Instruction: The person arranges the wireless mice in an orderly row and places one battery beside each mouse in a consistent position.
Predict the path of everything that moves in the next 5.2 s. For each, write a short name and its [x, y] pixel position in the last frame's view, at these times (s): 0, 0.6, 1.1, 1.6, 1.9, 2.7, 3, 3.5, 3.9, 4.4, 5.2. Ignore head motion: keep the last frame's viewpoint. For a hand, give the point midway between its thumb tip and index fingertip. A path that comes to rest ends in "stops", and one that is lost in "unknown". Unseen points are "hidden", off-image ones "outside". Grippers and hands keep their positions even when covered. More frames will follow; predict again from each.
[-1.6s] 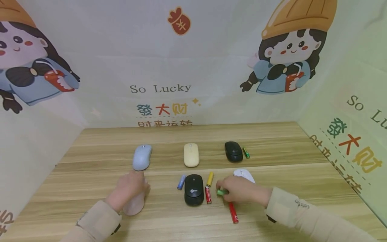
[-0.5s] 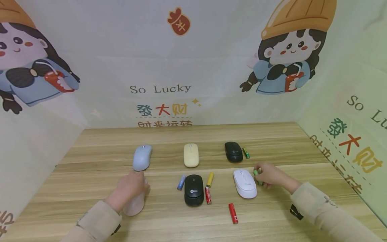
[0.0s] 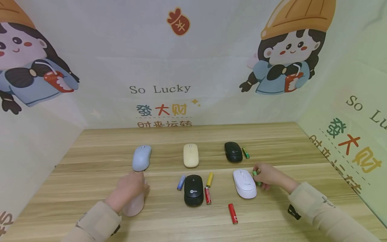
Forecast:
red battery: [233, 214] [233, 214] [233, 214] [233, 214] [232, 213] [230, 210] [227, 196] [217, 159] [204, 150] [203, 153] [203, 154]
right hand: [245, 173] [244, 172] [245, 163] [223, 188] [221, 206] [222, 206] [219, 194] [208, 157] [198, 149] stops

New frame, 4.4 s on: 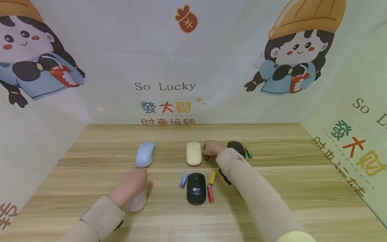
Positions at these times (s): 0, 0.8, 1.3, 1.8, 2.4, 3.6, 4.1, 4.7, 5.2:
red battery with silver end: [210, 194] [210, 194] [210, 194] [210, 194] [210, 194] [210, 193] [210, 193] [212, 186] [213, 184]
right hand: [199, 149] [198, 149] [198, 148] [203, 150] [205, 174] [207, 185] [205, 191] [207, 184] [207, 182]

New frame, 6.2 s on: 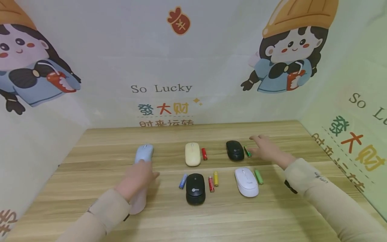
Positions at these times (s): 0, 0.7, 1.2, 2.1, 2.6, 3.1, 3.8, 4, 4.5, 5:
yellow battery: [216, 179] [216, 179] [216, 180] hidden hidden hidden hidden hidden [161, 156] [161, 156]
left hand: [155, 170] [206, 168] [209, 169] [195, 156] [164, 146] unknown
right hand: [240, 142] [255, 144] stops

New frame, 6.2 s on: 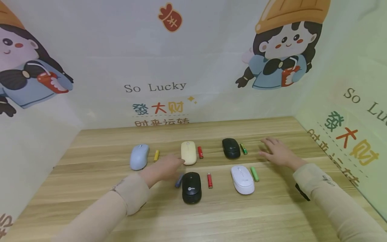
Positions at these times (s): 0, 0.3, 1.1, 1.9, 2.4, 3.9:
blue battery: [179, 180] [179, 180] [176, 182] [152, 187] stops
left hand: [179, 166] [176, 177] [174, 179] [155, 182] stops

